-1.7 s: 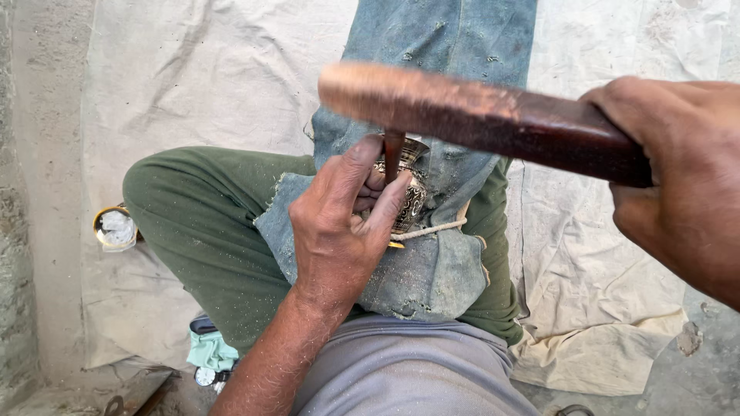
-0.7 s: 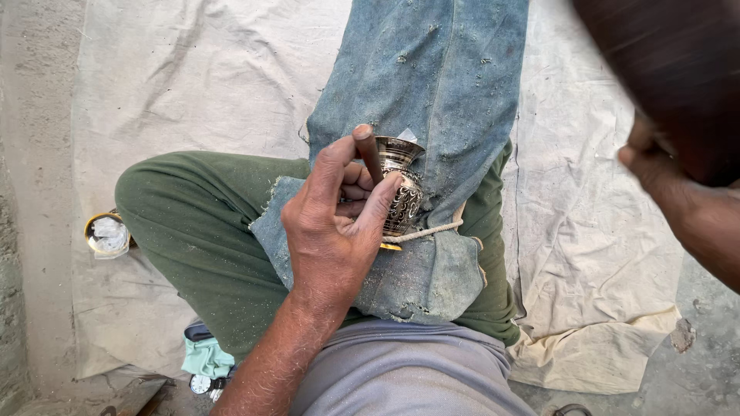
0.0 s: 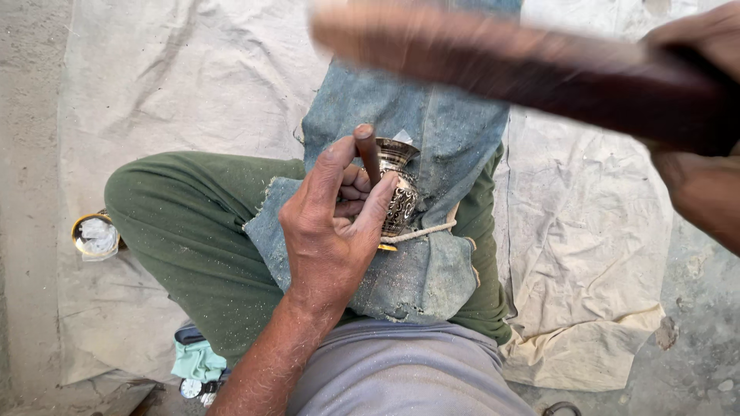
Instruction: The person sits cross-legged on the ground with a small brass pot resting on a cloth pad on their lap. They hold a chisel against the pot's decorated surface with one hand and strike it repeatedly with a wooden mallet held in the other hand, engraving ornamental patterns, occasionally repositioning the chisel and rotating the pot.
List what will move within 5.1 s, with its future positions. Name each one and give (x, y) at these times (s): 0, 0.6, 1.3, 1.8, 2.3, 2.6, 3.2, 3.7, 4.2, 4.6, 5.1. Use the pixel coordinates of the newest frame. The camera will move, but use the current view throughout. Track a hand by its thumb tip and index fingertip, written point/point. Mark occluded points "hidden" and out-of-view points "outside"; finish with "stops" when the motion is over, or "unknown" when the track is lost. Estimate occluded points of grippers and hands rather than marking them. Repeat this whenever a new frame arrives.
dark wooden mallet stick: (538, 75) (498, 233) (504, 224) (577, 279) (503, 275) (564, 263) (569, 261) (557, 252) (545, 251) (529, 262) (557, 245)
brown-handled chisel: (370, 158) (307, 180) (409, 201) (437, 220) (438, 216) (438, 214) (437, 211) (433, 209) (431, 206) (437, 209) (400, 175)
left hand: (395, 181)/(367, 137) (337, 198)/(309, 164) (406, 229)/(420, 179) (408, 237)/(445, 209) (400, 233)/(449, 203) (416, 229)/(441, 201) (430, 228)/(439, 201) (426, 227)/(444, 198) (407, 228)/(441, 188) (418, 229)/(453, 191) (402, 213)/(413, 153)
right hand: (633, 124)/(643, 100) (470, 257)/(475, 233) (470, 260)/(487, 242) (483, 325)/(502, 311) (495, 322)/(518, 312) (512, 307)/(530, 290) (514, 310)/(529, 295) (524, 317)/(529, 303) (526, 318)/(549, 306) (515, 320)/(545, 306) (510, 296)/(531, 256)

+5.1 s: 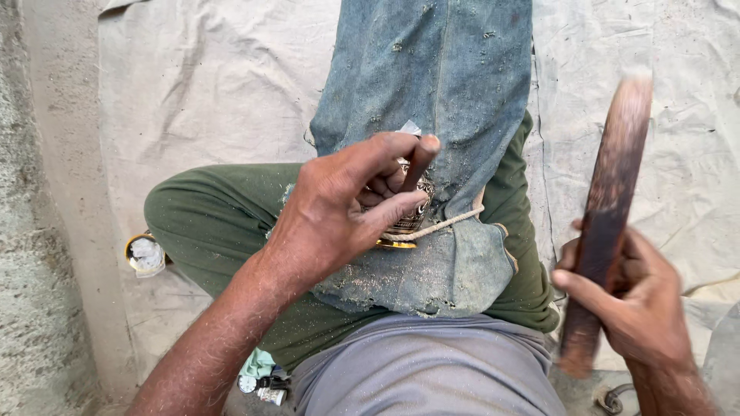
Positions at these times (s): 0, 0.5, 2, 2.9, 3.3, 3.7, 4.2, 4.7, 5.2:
dark wooden mallet stick: (606, 220) (732, 116) (632, 166) outside outside outside (638, 166) outside outside
brown-handled chisel: (417, 166) (436, 174) (456, 180) (459, 179) (457, 180) (456, 176) (456, 176) (456, 175) (446, 168)
left hand: (424, 206)/(428, 142) (429, 206)/(437, 149) (442, 209)/(452, 155) (446, 205)/(457, 154) (444, 208)/(457, 152) (443, 209)/(456, 153) (441, 208)/(452, 150) (442, 207)/(458, 148) (440, 202)/(455, 140)
right hand: (555, 279)/(576, 234) (649, 228)/(662, 187) (671, 228)/(681, 191) (695, 210)/(710, 172) (682, 207)/(704, 171) (666, 195)/(692, 174) (695, 209)/(698, 175) (687, 199)/(709, 177) (698, 202)/(728, 176)

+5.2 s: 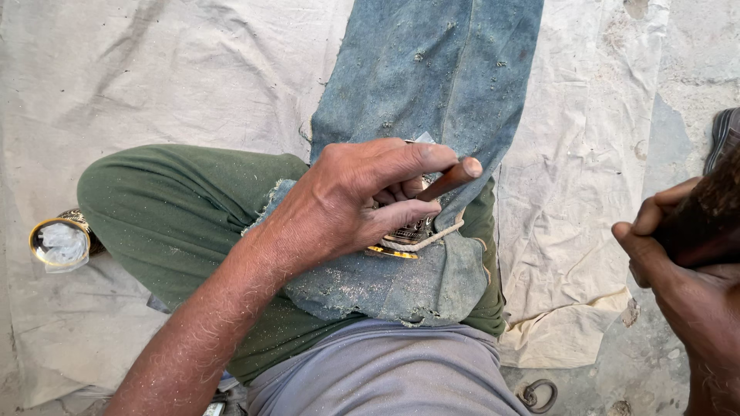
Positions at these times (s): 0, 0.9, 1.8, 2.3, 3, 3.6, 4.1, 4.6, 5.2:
dark wooden mallet stick: (708, 217) (664, 170) (595, 181) (611, 158) (606, 105) (552, 142) (567, 124) (559, 153) (575, 126)
brown-handled chisel: (446, 183) (458, 189) (437, 197) (400, 137) (424, 148) (423, 148) (421, 148) (420, 155) (429, 159)
left hand: (434, 215)/(461, 158) (442, 219)/(467, 160) (433, 222)/(455, 178) (408, 181)/(408, 111) (427, 182)/(428, 112) (425, 179)/(419, 115) (422, 184)/(419, 121) (423, 184)/(421, 120) (425, 190)/(431, 125)
right hand: (621, 232)/(644, 214) (614, 235)/(636, 216) (613, 259)/(635, 229) (489, 246)/(514, 223) (580, 205)/(607, 147) (564, 185)/(581, 166) (574, 174)/(570, 147) (602, 191)/(608, 166) (601, 207)/(623, 198)

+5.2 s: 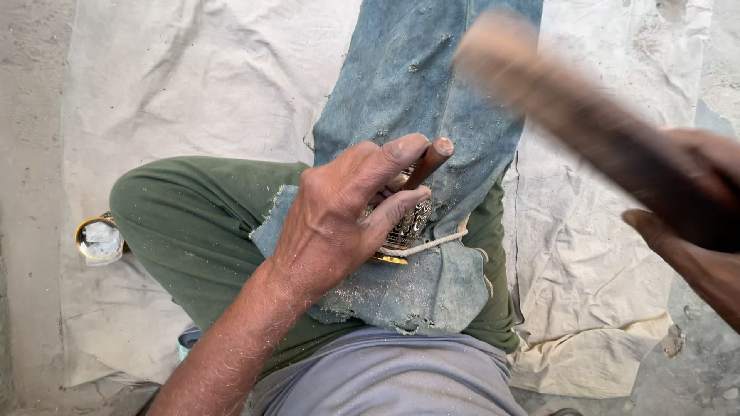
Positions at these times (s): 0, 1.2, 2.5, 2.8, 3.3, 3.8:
dark wooden mallet stick: (601, 136) (569, 159) (623, 119) (575, 129) (686, 112) (593, 174)
brown-handled chisel: (425, 166) (440, 163) stops
left hand: (423, 197)/(424, 133) (428, 203)/(442, 136) (434, 194)/(452, 131) (433, 197)/(454, 135) (434, 193)/(457, 126) (433, 194)/(448, 133)
right hand: (631, 222)/(657, 213) (599, 208)/(613, 192) (612, 229)/(619, 169) (594, 211)/(611, 127) (592, 199)/(619, 179) (608, 230)/(623, 188)

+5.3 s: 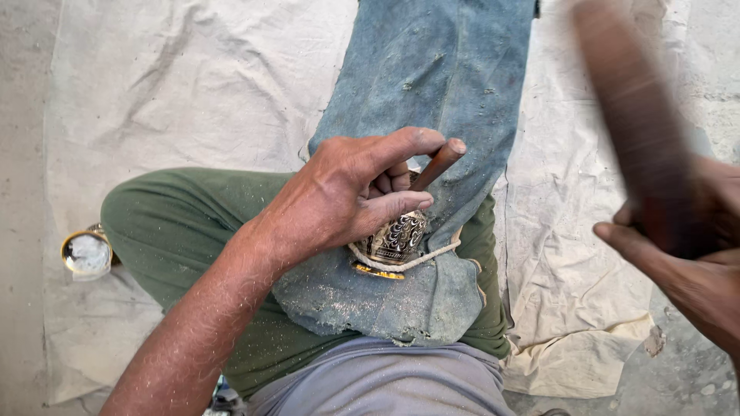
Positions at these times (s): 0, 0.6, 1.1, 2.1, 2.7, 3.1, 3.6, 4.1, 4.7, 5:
dark wooden mallet stick: (644, 133) (719, 222) (720, 263) (483, 353) (487, 271) (675, 298) (665, 311) (606, 154) (550, 137) (598, 134)
brown-handled chisel: (435, 166) (441, 173) (451, 176) (367, 217) (386, 194) (436, 207) (430, 205) (396, 194) stops
left hand: (424, 206)/(447, 145) (429, 214)/(454, 148) (438, 216)/(466, 145) (369, 247)/(361, 203) (397, 229)/(389, 182) (428, 238)/(441, 183) (427, 238)/(440, 184) (415, 222)/(396, 175) stops
right hand: (607, 245)/(616, 233) (630, 243)/(654, 210) (631, 253)/(656, 234) (461, 268)/(472, 225) (474, 319)/(509, 257) (572, 333)/(605, 291) (603, 294)/(652, 259) (599, 245)/(622, 187) (602, 213)/(610, 178) (586, 232)/(600, 192)

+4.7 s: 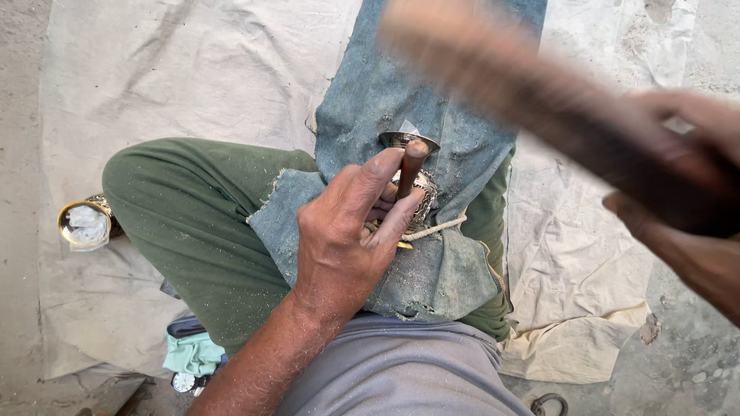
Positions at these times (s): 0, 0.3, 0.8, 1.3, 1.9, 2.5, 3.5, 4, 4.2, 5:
dark wooden mallet stick: (561, 116) (611, 111) (561, 171) (569, 167) (581, 175) (593, 184) (675, 159) (640, 255) (608, 144) (603, 157)
brown-handled chisel: (408, 171) (408, 171) (406, 176) (410, 174) (414, 174) (422, 174) (437, 182) (413, 152) (421, 151) (418, 180)
left hand: (421, 198)/(404, 149) (417, 196)/(403, 146) (418, 200)/(405, 148) (421, 200)/(409, 149) (424, 201)/(411, 148) (429, 201)/(420, 149) (430, 212)/(446, 157) (422, 190)/(419, 130) (428, 194)/(428, 132) (417, 202)/(424, 153)
right hand: (608, 196)/(617, 161) (592, 213)/(607, 173) (620, 221)/(625, 178) (627, 211)/(637, 178) (626, 222)/(622, 157) (617, 229)/(620, 161) (626, 265)/(657, 235) (503, 263)/(557, 229) (519, 240)/(542, 204) (598, 233)/(607, 200)

